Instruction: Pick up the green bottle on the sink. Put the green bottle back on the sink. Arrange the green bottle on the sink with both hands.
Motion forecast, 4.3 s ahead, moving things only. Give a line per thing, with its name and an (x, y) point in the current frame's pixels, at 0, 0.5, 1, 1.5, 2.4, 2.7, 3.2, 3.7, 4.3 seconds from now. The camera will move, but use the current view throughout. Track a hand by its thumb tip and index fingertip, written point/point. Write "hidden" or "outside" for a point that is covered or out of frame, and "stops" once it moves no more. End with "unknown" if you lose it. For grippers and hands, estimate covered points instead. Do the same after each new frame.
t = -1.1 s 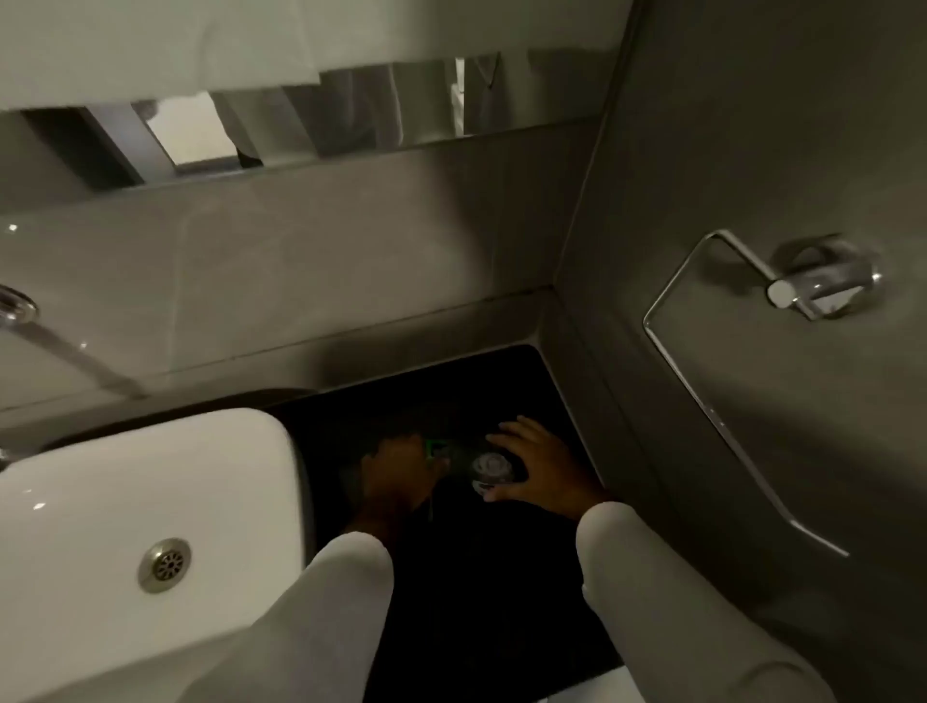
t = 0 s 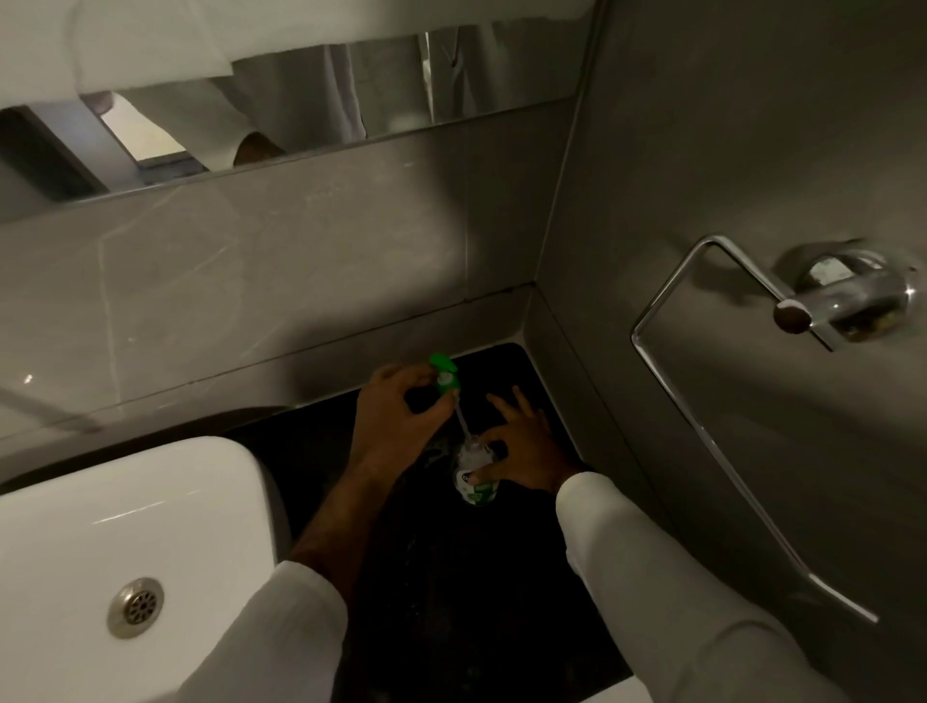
green pump cap with tube: (446, 377) (466, 440) (470, 435) (470, 440) (472, 436) (475, 440) (467, 436) stops
left hand: (454, 396)/(442, 379) (486, 459)/(478, 436) (481, 456)/(467, 421) (487, 454)/(458, 418) (484, 454)/(461, 410) (495, 456)/(473, 405) (477, 454)/(461, 414) (480, 454)/(458, 407) (478, 459)/(472, 417)

